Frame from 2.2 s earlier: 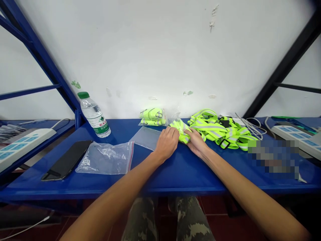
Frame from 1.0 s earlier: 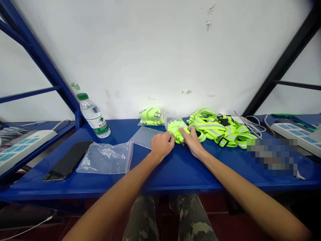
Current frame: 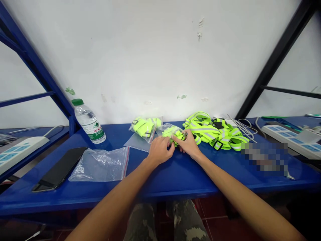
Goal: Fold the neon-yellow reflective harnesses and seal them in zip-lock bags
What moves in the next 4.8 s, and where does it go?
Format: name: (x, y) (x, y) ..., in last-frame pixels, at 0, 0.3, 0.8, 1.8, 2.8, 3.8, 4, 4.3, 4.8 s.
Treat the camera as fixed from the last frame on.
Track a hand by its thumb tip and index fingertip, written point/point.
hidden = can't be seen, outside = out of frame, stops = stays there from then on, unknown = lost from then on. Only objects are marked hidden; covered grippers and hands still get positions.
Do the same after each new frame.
folded neon-yellow reflective harness: (173, 133) (170, 133) (171, 133) (168, 132) (170, 133) (169, 132) (169, 132) (173, 133) (161, 148)
clear zip-lock bag: (171, 131) (169, 132) (170, 133) (168, 137) (171, 137) (170, 137) (171, 138) (180, 136) (168, 146)
left hand: (172, 144)/(169, 148) (169, 142)/(166, 149) (173, 145)/(171, 136) (167, 145)/(169, 143) (174, 147)/(175, 139) (171, 142)/(173, 137) (171, 142)/(174, 136) (177, 132)/(176, 120) (173, 131)/(166, 137)

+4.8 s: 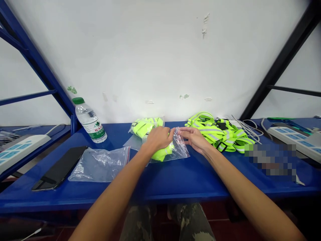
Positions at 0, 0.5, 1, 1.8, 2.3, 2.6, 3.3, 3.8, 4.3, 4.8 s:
right hand: (177, 134)/(177, 131) (174, 135)/(177, 137) (175, 133)/(176, 136) (176, 132)/(177, 134) (177, 132)/(177, 134) (177, 132)/(178, 134) (178, 133)/(180, 130) (179, 134)/(184, 131) stops

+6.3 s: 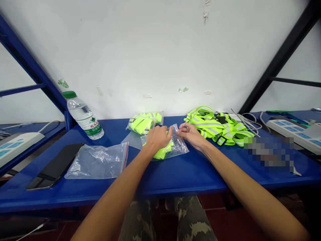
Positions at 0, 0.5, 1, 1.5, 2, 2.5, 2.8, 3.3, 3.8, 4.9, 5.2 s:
right hand: (176, 135)/(180, 128) (176, 135)/(180, 128) (177, 133)/(180, 128) (176, 134)/(181, 128) (176, 134)/(181, 130) (176, 135)/(181, 129) (176, 135)/(181, 129) (177, 137)/(181, 129) (175, 136)/(182, 132) (177, 140)/(186, 138) (176, 140)/(185, 136)

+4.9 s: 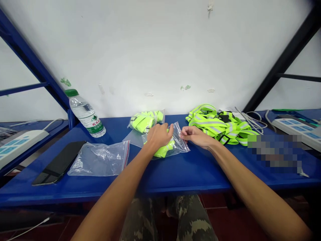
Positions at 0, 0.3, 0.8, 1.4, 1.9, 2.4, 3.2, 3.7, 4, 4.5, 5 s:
left hand: (174, 126)/(167, 132) (173, 125)/(166, 131) (172, 125)/(166, 132) (173, 125)/(166, 132) (172, 125)/(166, 132) (171, 124)/(165, 131) (168, 122)/(163, 130) (168, 122)/(164, 131) (168, 123)/(164, 131) (169, 123)/(164, 131) (171, 125)/(166, 133)
right hand: (178, 138)/(188, 137) (178, 139)/(187, 135) (179, 139)/(186, 133) (181, 142)/(188, 136) (181, 143)/(187, 137) (182, 142)/(188, 137) (183, 143)/(188, 139) (181, 141)/(186, 136) (180, 140)/(185, 135) (178, 137)/(182, 131) (175, 132)/(178, 139)

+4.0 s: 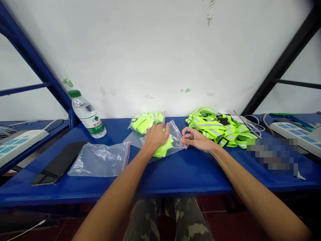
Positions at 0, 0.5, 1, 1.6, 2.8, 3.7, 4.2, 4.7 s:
folded neon-yellow reflective harness: (161, 146) (162, 146) (163, 148) (167, 134) (161, 137) (174, 120) stops
clear zip-lock bag: (168, 141) (168, 142) (169, 143) (170, 133) (163, 135) (175, 119) stops
clear zip-lock bag with red strip: (100, 159) (100, 159) (100, 159) (100, 159) (100, 159) (103, 156) (110, 161) (155, 139)
left hand: (169, 124)/(165, 132) (170, 125)/(164, 132) (172, 126)/(166, 134) (161, 113)/(157, 113) (153, 115)/(158, 125) (148, 132)/(144, 127) (148, 156)/(142, 132) (160, 125)/(161, 121)
right hand: (180, 141)/(185, 136) (179, 138)/(183, 132) (175, 133)/(178, 140) (180, 126)/(180, 132) (168, 147)/(158, 137) (169, 131)/(168, 126) (156, 144)/(158, 142) (164, 132)/(162, 133)

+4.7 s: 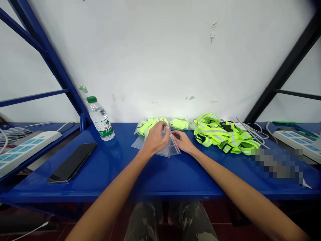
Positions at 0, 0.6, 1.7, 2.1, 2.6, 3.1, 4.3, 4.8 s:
zip-lock bag packed with a neon harness: (148, 128) (152, 122) (178, 118) (178, 118) (178, 118) (178, 118) hidden hidden
clear zip-lock bag with red strip: (163, 142) (159, 148) (157, 148) (162, 146) stops
loose neon-yellow reflective harness: (214, 131) (214, 131) (214, 131) (220, 132) (206, 133) (206, 137) (178, 121) (180, 122)
left hand: (167, 130)/(168, 126) (169, 142)/(168, 140) (163, 137)/(162, 133) (172, 143)/(169, 134) (188, 129)/(188, 127) (199, 155)/(201, 133) (158, 115)/(153, 116) (145, 119)/(151, 118)
right hand: (170, 136)/(168, 137) (163, 117)/(163, 119) (168, 149)/(168, 148) (188, 131)/(190, 129) (191, 132)/(188, 131) (190, 132)/(185, 133) (202, 119)/(206, 122) (214, 116)/(215, 120)

